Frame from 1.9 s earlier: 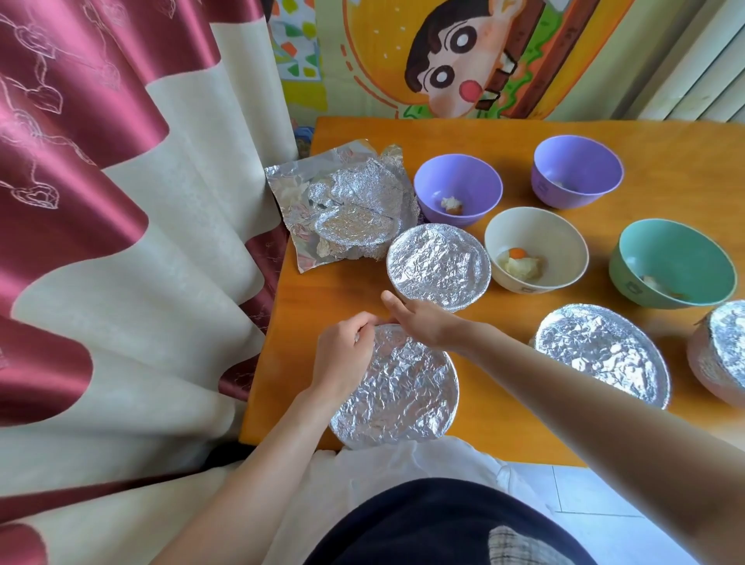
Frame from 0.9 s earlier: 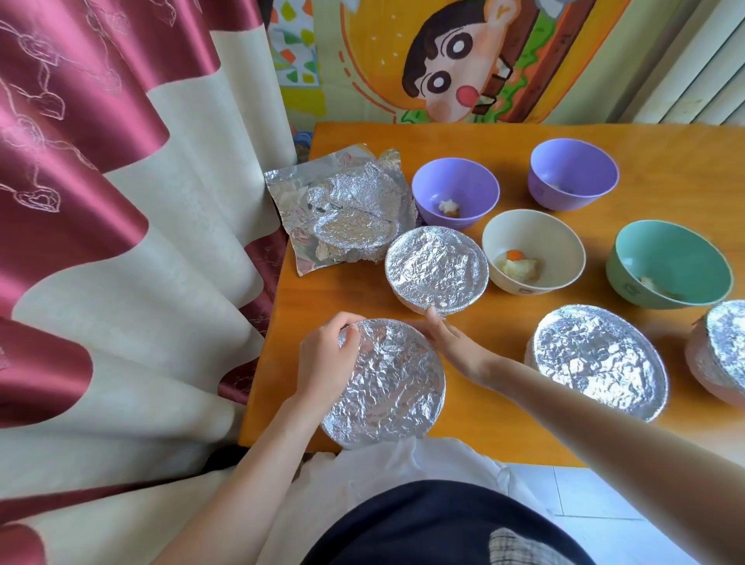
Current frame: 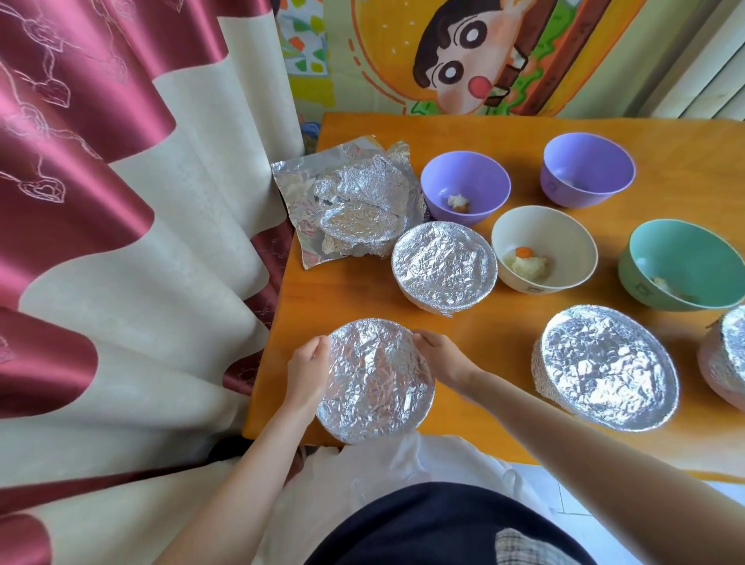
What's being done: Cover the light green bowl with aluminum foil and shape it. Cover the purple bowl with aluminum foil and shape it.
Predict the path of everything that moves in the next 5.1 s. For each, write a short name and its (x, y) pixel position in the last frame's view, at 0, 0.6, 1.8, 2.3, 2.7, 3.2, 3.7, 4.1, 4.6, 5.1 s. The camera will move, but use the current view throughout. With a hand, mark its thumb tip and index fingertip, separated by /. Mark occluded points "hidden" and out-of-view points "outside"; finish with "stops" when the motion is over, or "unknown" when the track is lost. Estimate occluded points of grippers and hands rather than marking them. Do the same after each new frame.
foil-covered light green bowl: (375, 381) (380, 366) (350, 328) (347, 322) (341, 316) (336, 306) (330, 273) (330, 261) stops
crinkled aluminum foil sheet: (363, 204) (363, 204) (363, 204) (363, 204) (363, 204) (359, 197) (354, 188) (348, 163) (377, 161) (366, 165)
left hand: (326, 337)/(318, 359) (322, 341)/(329, 363) (295, 349)/(290, 339) (288, 329)/(283, 312) (287, 326)/(277, 308) (278, 298)/(284, 282) (275, 273)/(276, 259) (354, 176)/(340, 180) (357, 159)/(353, 172) (346, 154)/(344, 167)
right hand: (414, 333)/(401, 347) (426, 330)/(411, 342) (398, 334)/(400, 352) (408, 330)/(397, 335) unknown

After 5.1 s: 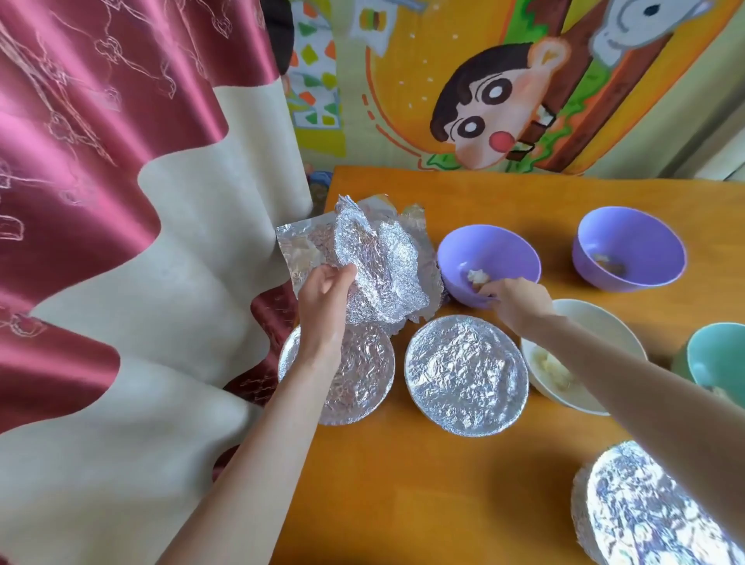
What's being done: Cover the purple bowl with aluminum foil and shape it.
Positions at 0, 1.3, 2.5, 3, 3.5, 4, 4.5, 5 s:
crinkled aluminum foil sheet: (378, 266) (307, 315) (462, 448) (457, 546) outside (453, 551) (443, 545) (421, 550)
purple bowl with white and brown food: (488, 264) outside outside stops
left hand: (355, 262)/(352, 276) (245, 360)/(246, 365) (359, 478)/(348, 495) (388, 477)/(393, 481) (411, 515)/(394, 457) (389, 511)/(366, 539) (380, 515)/(367, 534) (350, 532)/outside
right hand: (496, 296)/(476, 285) (463, 545)/outside (525, 456)/(536, 462) (516, 503)/(534, 408) (484, 486)/(545, 498) (477, 431)/(489, 431) (486, 426)/(507, 449) (468, 472)/(510, 502)

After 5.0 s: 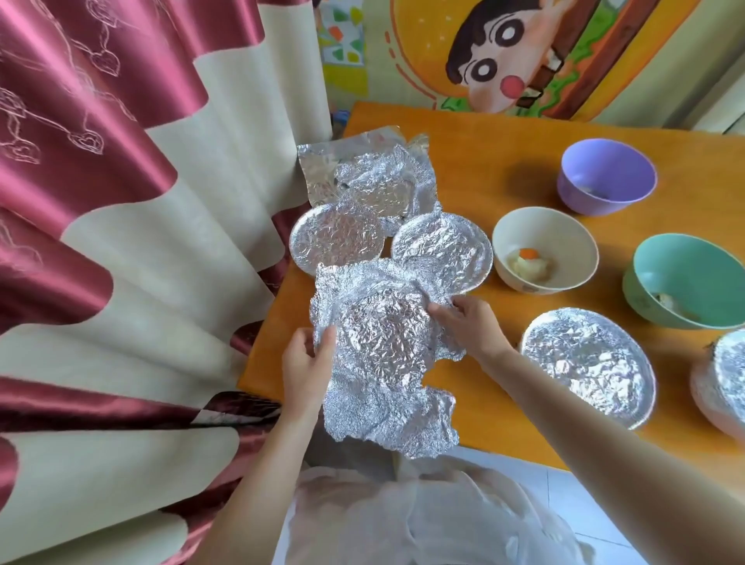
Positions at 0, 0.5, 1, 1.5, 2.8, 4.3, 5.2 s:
crinkled aluminum foil sheet: (384, 350) (370, 373) (377, 373) (375, 364) (376, 361) (370, 358) (385, 355)
purple bowl with white and brown food: (368, 353) (368, 353) (368, 353) hidden hidden (314, 274) (330, 283)
left hand: (332, 325)/(327, 350) (315, 349)/(301, 379) (310, 342)/(312, 356) (306, 337)/(310, 358) (310, 308)/(317, 313) (357, 312)/(368, 281) (343, 293)/(348, 282)
right hand: (428, 305)/(456, 321) (418, 319)/(439, 343) (429, 316)/(438, 340) (420, 305)/(432, 331) (420, 302)/(425, 321) (380, 300)/(381, 290) (423, 327)/(437, 330)

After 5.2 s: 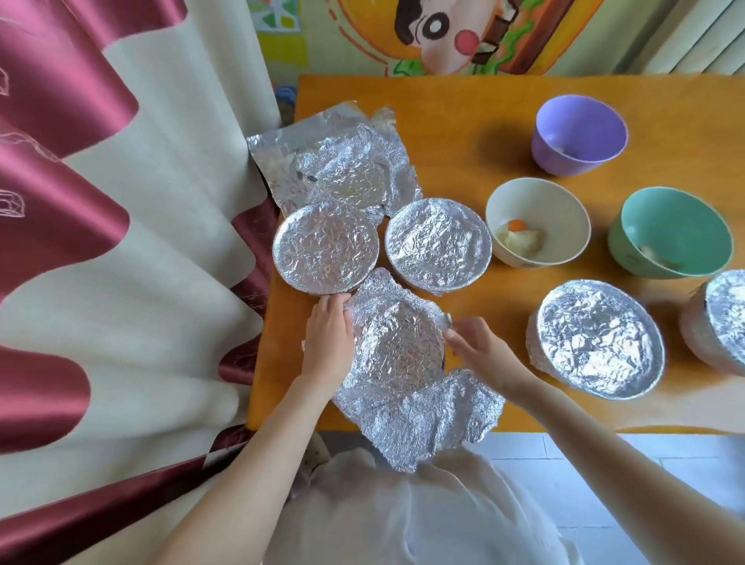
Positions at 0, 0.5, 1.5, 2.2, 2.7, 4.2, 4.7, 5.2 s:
crinkled aluminum foil sheet: (404, 363) (407, 360) (401, 356) (405, 356) (410, 357) (412, 373) (413, 380) (411, 383)
purple bowl with white and brown food: (393, 350) (396, 351) (399, 355) (403, 355) (406, 356) (410, 369) (412, 376) (412, 379)
left hand: (345, 307)/(346, 292) (340, 335)/(337, 325) (343, 320)/(342, 323) (352, 320)/(359, 325) (345, 328)/(357, 334) (382, 311)/(395, 303) (393, 312)/(400, 293) (388, 315)/(406, 303)
right hand: (441, 329)/(449, 326) (459, 332)/(466, 312) (446, 326)/(449, 304) (445, 295)/(442, 311) (441, 295)/(438, 309) (433, 310)/(420, 305) (439, 317)/(449, 307) (438, 321)/(431, 316)

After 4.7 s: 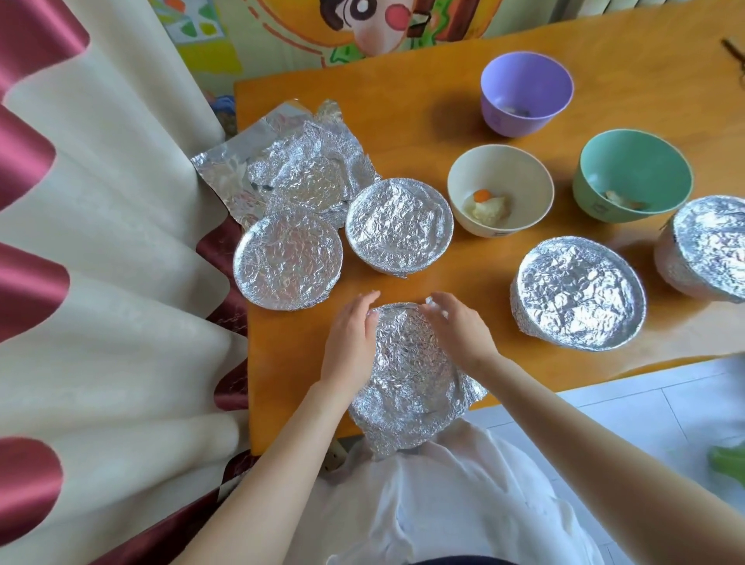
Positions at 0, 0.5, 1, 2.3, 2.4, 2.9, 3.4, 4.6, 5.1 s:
crinkled aluminum foil sheet: (407, 373) (406, 376) (418, 359) (425, 364) (429, 369) (426, 371) (421, 354) (423, 344) (428, 347)
purple bowl with white and brown food: (406, 369) (406, 372) (418, 359) (425, 364) (429, 369) (426, 371) (421, 354) (423, 344) (428, 347)
left hand: (374, 310)/(377, 288) (370, 313)/(386, 298) (356, 328)/(354, 307) (374, 314)/(379, 304) (373, 321)/(379, 317) (381, 318)/(391, 303) (359, 323)/(363, 306) (364, 310)/(372, 296) (392, 298)/(399, 277)
right hand: (421, 305)/(430, 292) (421, 308)/(413, 305) (431, 292)/(427, 275) (431, 295)/(427, 279) (447, 301)/(443, 278) (453, 313)/(443, 303) (443, 294)/(435, 273) (474, 313)/(461, 288) (461, 299)/(459, 278)

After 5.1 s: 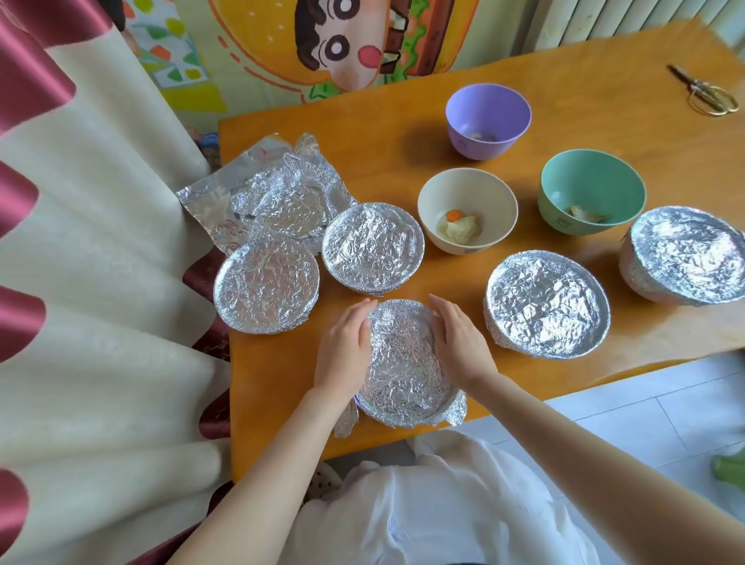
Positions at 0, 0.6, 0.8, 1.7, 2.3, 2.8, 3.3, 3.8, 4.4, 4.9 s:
crinkled aluminum foil sheet: (404, 363) (407, 386) (409, 385) (408, 370) (398, 383) (403, 389) (396, 383) (405, 383) (413, 378) (414, 375)
purple bowl with white and brown food: (404, 363) (407, 386) (409, 385) (408, 370) (398, 383) (403, 389) (396, 383) (405, 383) (413, 378) (414, 375)
left hand: (366, 317)/(372, 296) (375, 325)/(387, 311) (373, 327)/(386, 313) (363, 317)/(374, 304) (377, 315)/(393, 311) (394, 319)/(402, 317) (363, 321)/(374, 310) (379, 319)/(395, 309) (388, 312)/(407, 296) (392, 317)/(391, 295)
right hand: (434, 315)/(432, 295) (403, 319)/(393, 316) (403, 319)/(394, 320) (422, 306)/(407, 305) (424, 320)/(412, 323) (417, 318)/(405, 322) (421, 322)/(414, 338) (417, 321)/(407, 330) (410, 301)/(409, 317) (419, 302)/(418, 316)

